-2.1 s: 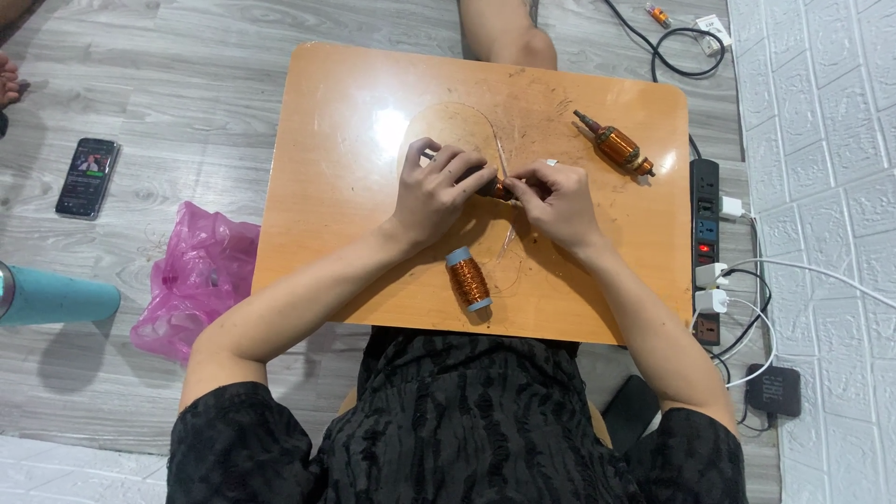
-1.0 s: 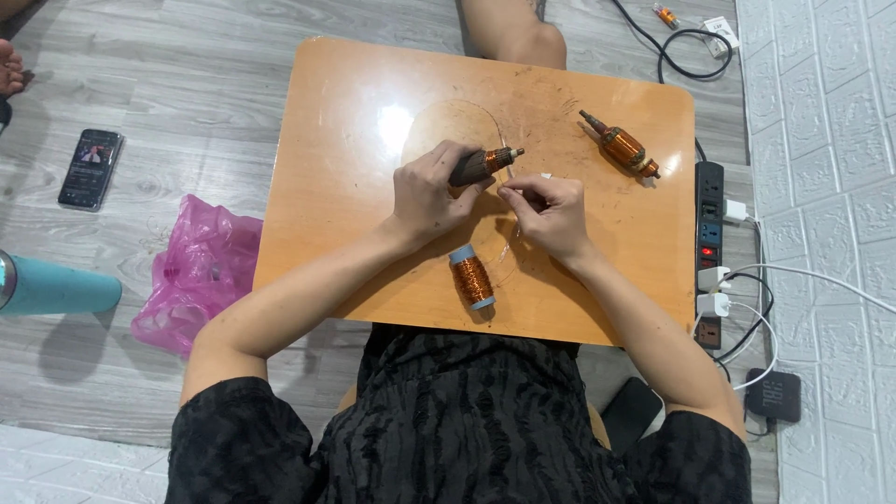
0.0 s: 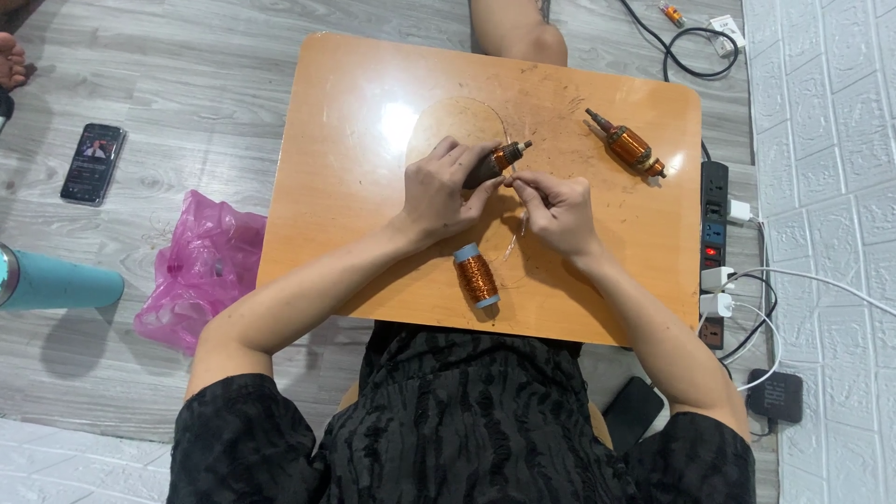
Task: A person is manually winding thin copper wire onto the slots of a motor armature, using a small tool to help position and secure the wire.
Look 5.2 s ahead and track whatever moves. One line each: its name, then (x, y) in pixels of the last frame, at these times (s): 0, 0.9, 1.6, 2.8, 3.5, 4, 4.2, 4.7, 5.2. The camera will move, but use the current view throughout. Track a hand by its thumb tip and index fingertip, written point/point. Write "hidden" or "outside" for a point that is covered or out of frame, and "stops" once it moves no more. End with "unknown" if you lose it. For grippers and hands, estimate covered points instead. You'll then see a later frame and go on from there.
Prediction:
dark motor armature with partial copper winding: (486, 167) (494, 182) (487, 165) (489, 172) (489, 168) (491, 170) (484, 169) (479, 171) (463, 155)
left hand: (499, 177)/(498, 144) (508, 177)/(504, 166) (491, 177)/(497, 140) (478, 179)/(508, 149) (499, 182)/(499, 147) (485, 169)/(508, 153) (495, 176)/(503, 158) (505, 180)/(502, 170) (474, 150)/(487, 157)
right hand: (517, 180)/(505, 184) (524, 172)/(528, 178) (514, 186)/(507, 189) (513, 183)/(512, 183) (511, 187)/(504, 188) (519, 183)/(510, 178) (514, 185)/(508, 181) (508, 187)/(502, 182) (510, 185)/(506, 169)

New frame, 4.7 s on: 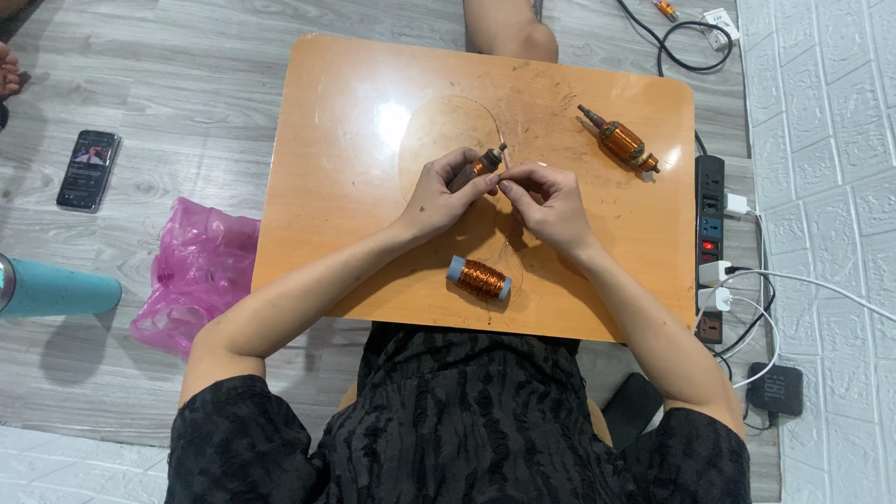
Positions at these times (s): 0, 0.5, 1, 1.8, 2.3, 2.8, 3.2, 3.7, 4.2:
dark motor armature with partial copper winding: (475, 169) (458, 153) (455, 155) (462, 152) (450, 148) (464, 162) (492, 200) (485, 204) (478, 195)
left hand: (501, 178)/(498, 167) (468, 148)/(483, 155) (461, 142)/(474, 150) (475, 149)/(481, 154) (467, 141)/(476, 148) (484, 160)/(483, 155) (517, 212)/(514, 186) (503, 229)/(499, 183) (504, 221)/(473, 181)
right hand: (504, 185)/(497, 180) (506, 183)/(502, 167) (518, 182)/(514, 178) (511, 224)/(511, 224) (548, 158)/(545, 124) (505, 186)/(500, 175) (519, 182)/(516, 179) (512, 180)/(519, 180) (503, 190)/(508, 191)

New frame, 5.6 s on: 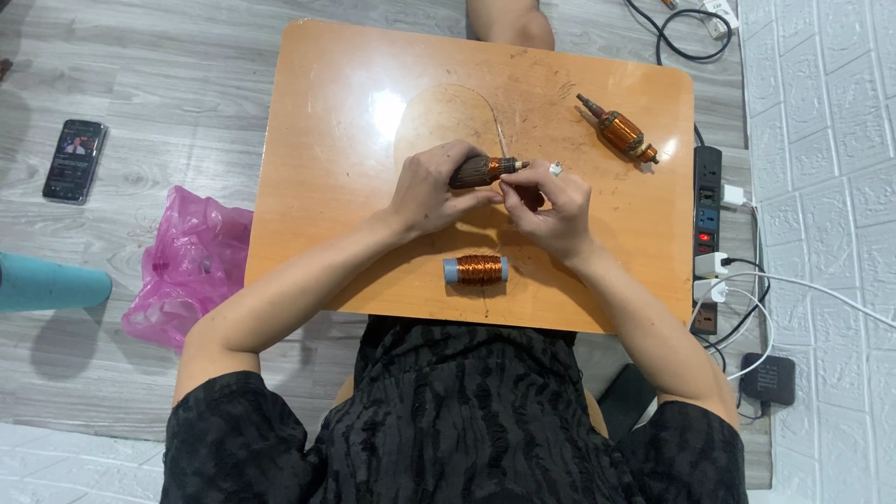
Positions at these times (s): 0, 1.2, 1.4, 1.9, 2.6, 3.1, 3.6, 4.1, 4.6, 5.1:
dark motor armature with partial copper winding: (475, 171) (480, 165) (478, 162) (486, 183) (490, 195) (483, 172) (477, 160) (475, 158) (477, 162) (489, 192)
left hand: (502, 192)/(486, 161) (494, 175)/(488, 148) (494, 171)/(487, 145) (505, 194)/(503, 163) (494, 202)/(497, 182) (486, 188)/(484, 163) (483, 175)/(477, 148) (483, 174)/(477, 145) (495, 175)/(485, 145) (492, 194)/(497, 179)
right hand: (499, 181)/(502, 178) (510, 172)/(503, 169) (506, 176)/(500, 171) (520, 183)/(511, 167) (520, 160)/(529, 165) (502, 179)/(509, 181) (508, 178)/(503, 178) (504, 182)/(500, 181) (506, 177)/(501, 173) (520, 169)/(517, 166)

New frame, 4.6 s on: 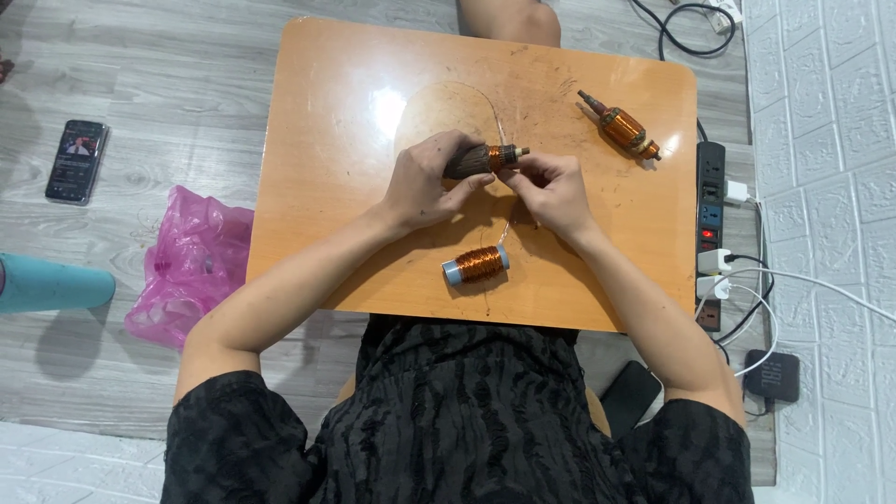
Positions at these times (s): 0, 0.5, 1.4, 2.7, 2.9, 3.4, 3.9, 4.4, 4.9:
dark motor armature with partial copper winding: (475, 160) (487, 190) (475, 159) (479, 174) (480, 168) (472, 155) (475, 161) (480, 191) (484, 181)
blue spool of copper wire: (476, 265) (476, 265) (476, 265) (476, 265) (476, 265) (476, 265) (476, 265) (486, 253) (496, 249)
left hand: (492, 173)/(483, 143) (489, 192)/(494, 177) (484, 172)/(481, 147) (477, 162)/(486, 163) (474, 165)/(485, 156) (478, 169)/(479, 141) (495, 175)/(488, 142) (486, 201)/(488, 180) (488, 170)/(490, 173)

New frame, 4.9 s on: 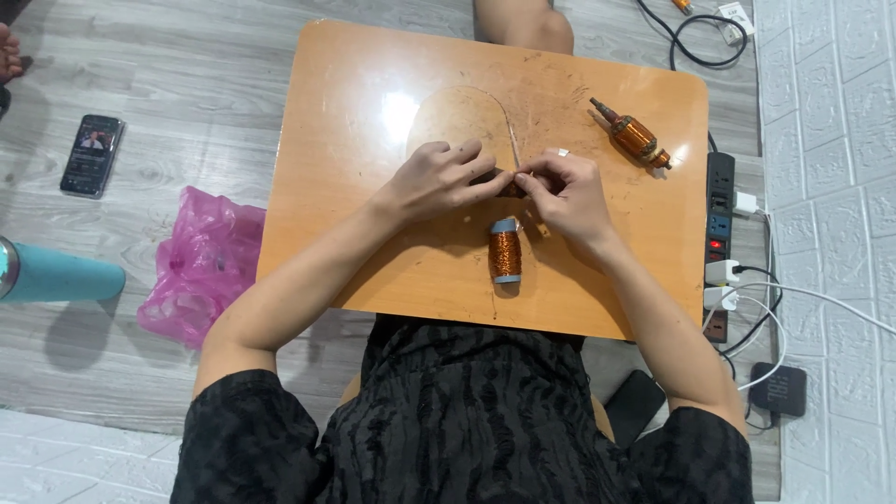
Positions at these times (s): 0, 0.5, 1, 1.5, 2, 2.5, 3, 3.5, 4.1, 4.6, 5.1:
dark motor armature with partial copper winding: (493, 183) (485, 160) (481, 156) (490, 181) (491, 182) (485, 161) (481, 157) (484, 167) (490, 191) (488, 186) (486, 168)
blue spool of copper wire: (505, 251) (505, 251) (505, 251) (500, 248) (495, 222) (495, 223) (492, 218) (492, 218) (510, 174) (502, 172) (504, 189)
left hand: (496, 173)/(499, 175) (483, 168)/(487, 147) (493, 174)/(492, 142) (490, 186)/(499, 166) (493, 176)/(494, 174) (483, 165)/(488, 149) (489, 172)/(490, 141) (501, 186)/(498, 152) (497, 199)/(503, 178) (496, 187)/(500, 172) (489, 173)/(495, 159)
right hand: (515, 181)/(512, 180) (511, 182)/(501, 180) (513, 183)/(503, 180) (516, 174)/(514, 172) (514, 170)/(515, 170) (510, 172)/(507, 174) (508, 177)/(504, 178) (518, 178)/(513, 180) (527, 163)/(527, 164) (514, 171)/(517, 168) (513, 179)/(513, 175)

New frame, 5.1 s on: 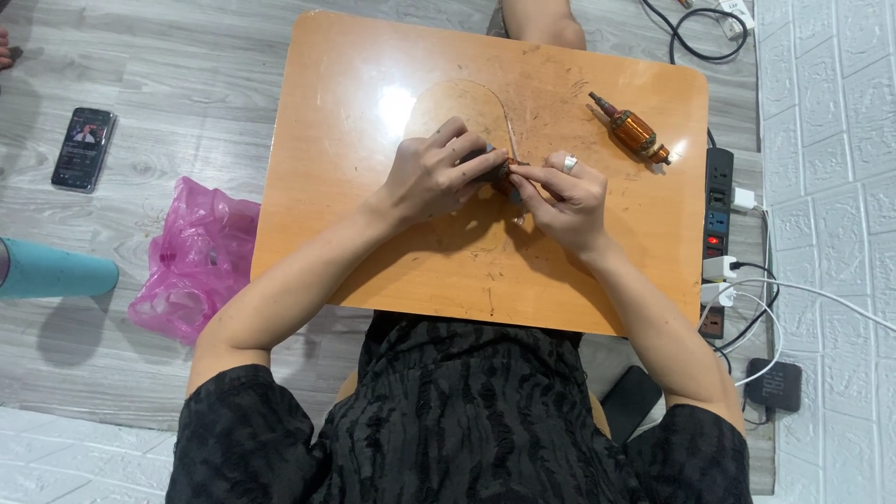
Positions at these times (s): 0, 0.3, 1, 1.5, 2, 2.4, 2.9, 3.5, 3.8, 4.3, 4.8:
dark motor armature with partial copper winding: (487, 164) (488, 159) (485, 155) (487, 158) (490, 167) (480, 142) (491, 160) (486, 193) (484, 184) (483, 162) (476, 145)
blue spool of copper wire: (505, 185) (504, 183) (505, 183) (509, 182) (514, 181) (511, 159) (516, 160) (550, 158) stops
left hand: (490, 169)/(496, 155) (488, 160)/(496, 147) (488, 166)/(495, 137) (502, 172)/(499, 137) (508, 184)/(508, 144) (495, 155)/(491, 128) (497, 171)/(502, 151) (482, 202)/(491, 178) (472, 192)/(488, 172) (482, 175)/(488, 149) (487, 163)/(485, 131)
right hand: (514, 175)/(514, 170) (515, 177)/(510, 169) (515, 177)/(512, 171) (516, 178)/(514, 177) (517, 173)/(522, 188) (517, 175)/(514, 179) (523, 167)/(520, 175) (511, 166)/(516, 165) (505, 172)/(513, 176) (509, 176)/(507, 172) (507, 179)/(505, 177)

